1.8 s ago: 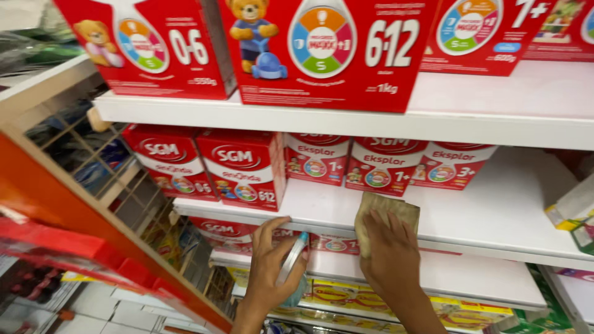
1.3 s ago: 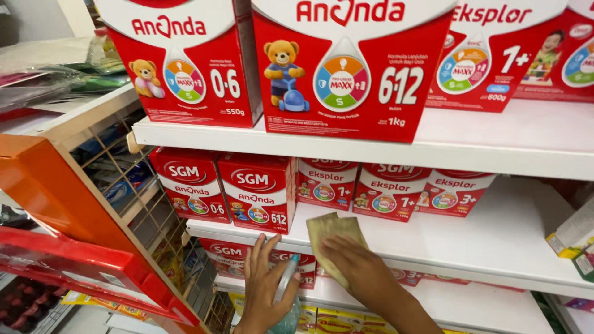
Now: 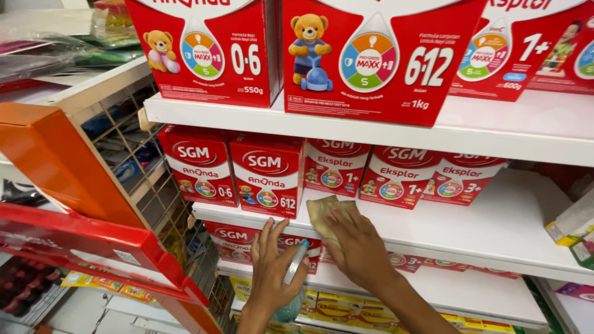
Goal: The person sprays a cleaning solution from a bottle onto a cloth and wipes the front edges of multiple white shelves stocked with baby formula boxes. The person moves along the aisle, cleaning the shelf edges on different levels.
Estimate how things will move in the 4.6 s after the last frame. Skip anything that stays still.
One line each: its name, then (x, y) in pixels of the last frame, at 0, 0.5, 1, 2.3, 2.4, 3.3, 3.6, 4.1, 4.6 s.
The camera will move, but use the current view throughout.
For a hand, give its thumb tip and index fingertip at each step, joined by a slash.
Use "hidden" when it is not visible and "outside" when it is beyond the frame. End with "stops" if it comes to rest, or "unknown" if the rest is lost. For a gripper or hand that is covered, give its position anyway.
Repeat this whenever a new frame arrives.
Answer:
teal spray bottle: (291, 289) (299, 290) (307, 293) (309, 291) (308, 292) (327, 294) (359, 298) (364, 300) (419, 303)
yellowish cleaning cloth: (329, 215) (322, 207) (379, 214) (328, 202) (326, 203) (349, 213) (456, 232) (395, 221) (510, 240)
left hand: (305, 261)/(303, 249) (313, 270)/(312, 251) (324, 269)/(322, 258) (322, 265)/(321, 253) (322, 267)/(320, 254) (339, 273)/(340, 258) (374, 277)/(372, 258) (383, 277)/(380, 258) (426, 282)/(427, 263)
right hand: (326, 245)/(327, 217) (326, 223)/(319, 208) (383, 232)/(381, 220) (334, 217)/(327, 211) (328, 220)/(321, 207) (354, 236)/(351, 217) (471, 243)/(466, 227) (397, 233)/(393, 223) (514, 258)/(512, 240)

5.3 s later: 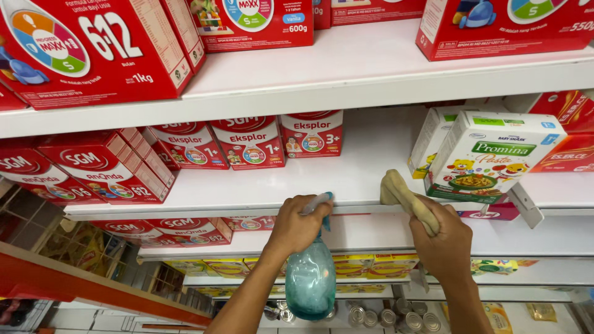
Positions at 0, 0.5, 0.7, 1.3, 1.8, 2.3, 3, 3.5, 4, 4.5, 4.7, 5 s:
teal spray bottle: (310, 269) (285, 272) (275, 266) (262, 269) (261, 271) (260, 274) (305, 274) (294, 282) (222, 280) (154, 280) (149, 294) (143, 294)
yellowish cleaning cloth: (405, 198) (391, 190) (330, 190) (354, 193) (291, 189) (378, 180) (381, 184) (327, 202) (266, 195) (196, 211) (188, 228) (160, 223)
left hand: (328, 203)/(324, 215) (292, 215)/(291, 223) (277, 232)/(272, 222) (264, 235)/(258, 224) (266, 237)/(261, 226) (266, 241)/(261, 230) (315, 241)/(309, 228) (304, 251)/(300, 234) (226, 253)/(223, 234) (160, 254)/(160, 242) (155, 265)/(156, 255) (148, 268)/(153, 258)
right hand: (414, 219)/(416, 197) (390, 209)/(395, 190) (322, 210)/(324, 190) (381, 213)/(358, 196) (292, 214)/(284, 196) (396, 200)/(378, 181) (399, 209)/(378, 188) (352, 224)/(327, 205) (260, 217)/(260, 195) (222, 236)/(192, 218) (209, 247)/(180, 232) (179, 244)/(154, 230)

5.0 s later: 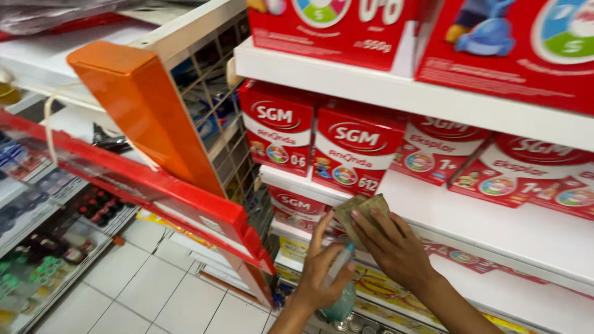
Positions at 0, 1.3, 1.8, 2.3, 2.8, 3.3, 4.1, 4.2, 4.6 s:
teal spray bottle: (340, 289) (384, 293) (402, 304) (335, 277) (389, 300) (454, 297) outside outside outside
yellowish cleaning cloth: (359, 215) (363, 209) (397, 226) (332, 199) (416, 228) (533, 271) outside outside outside
left hand: (351, 264)/(348, 252) (384, 271)/(384, 245) (403, 288)/(402, 271) (338, 257)/(334, 240) (403, 289)/(404, 272) (474, 297)/(476, 280) outside outside outside
right hand: (372, 245)/(355, 221) (376, 241)/(363, 214) (410, 260)/(389, 231) (338, 236)/(329, 212) (416, 259)/(406, 235) (513, 292)/(537, 270) outside outside outside

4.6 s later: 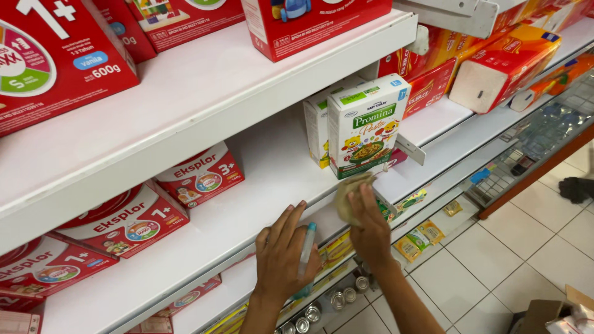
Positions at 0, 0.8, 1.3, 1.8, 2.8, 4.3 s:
teal spray bottle: (304, 264) (349, 247) (343, 247) (327, 266) (327, 265) outside
yellowish cleaning cloth: (353, 197) (389, 193) (388, 197) (338, 207) (373, 186) outside
left hand: (312, 249)/(305, 234) (361, 211)/(357, 197) (352, 213)/(345, 197) (332, 242)/(324, 223) (332, 242)/(324, 229) outside
right hand: (356, 213)/(348, 194) (387, 180)/(391, 147) (386, 187)/(400, 149) (335, 217)/(338, 194) (358, 197)/(372, 174) outside/(101, 333)

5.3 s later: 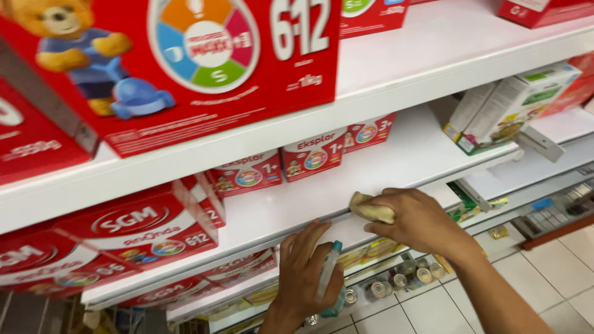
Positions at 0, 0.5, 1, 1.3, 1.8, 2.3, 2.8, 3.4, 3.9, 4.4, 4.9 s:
teal spray bottle: (330, 283) (332, 276) (336, 269) (342, 262) (410, 244) (420, 238) (472, 223) (508, 213) (499, 213) (411, 248) (301, 303)
yellowish cleaning cloth: (370, 208) (347, 214) (345, 206) (355, 204) (432, 173) (411, 180) (487, 163) (530, 151) (521, 157) (418, 193) (297, 235)
left hand: (337, 269)/(333, 246) (341, 258)/(335, 240) (338, 245)/(334, 225) (346, 239)/(342, 221) (419, 222)/(414, 204) (427, 217)/(423, 201) (481, 204)/(477, 186) (520, 198)/(516, 179) (508, 204)/(501, 187) (416, 235)/(412, 217) (305, 280)/(296, 262)
right hand: (371, 228)/(362, 204) (366, 211)/(350, 207) (353, 214)/(345, 208) (360, 212)/(356, 207) (444, 181)/(439, 182) (417, 181)/(417, 179) (491, 167)/(488, 162) (539, 157)/(537, 149) (535, 159)/(530, 154) (433, 191)/(422, 184) (314, 235)/(301, 229)

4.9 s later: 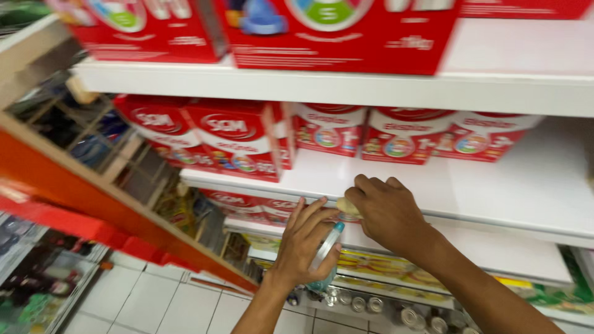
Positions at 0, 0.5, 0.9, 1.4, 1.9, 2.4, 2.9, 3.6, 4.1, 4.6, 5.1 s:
teal spray bottle: (324, 262) (252, 263) (256, 264) (348, 275) (474, 300) (503, 313) (465, 318) (436, 304) (380, 294) (309, 292) (245, 313)
yellowish cleaning cloth: (347, 206) (256, 203) (246, 196) (419, 213) outside (532, 262) outside (584, 304) (462, 263) (365, 249) (275, 248)
left hand: (336, 246)/(336, 227) (254, 241)/(251, 228) (247, 239)/(247, 229) (362, 261)/(363, 245) (492, 286)/(490, 275) (504, 294)/(503, 280) (478, 292)/(479, 288) (442, 279)/(440, 266) (389, 272)/(388, 265) (317, 268)/(319, 260) (252, 284)/(257, 273)
right hand: (363, 214)/(354, 202) (268, 210)/(259, 194) (249, 219)/(232, 204) (413, 241)/(392, 221) outside (536, 283)/(542, 259) (568, 303)/outside (561, 310)/(588, 300) (438, 262)/(470, 258) (343, 256)/(370, 243) (264, 273)/(269, 246)

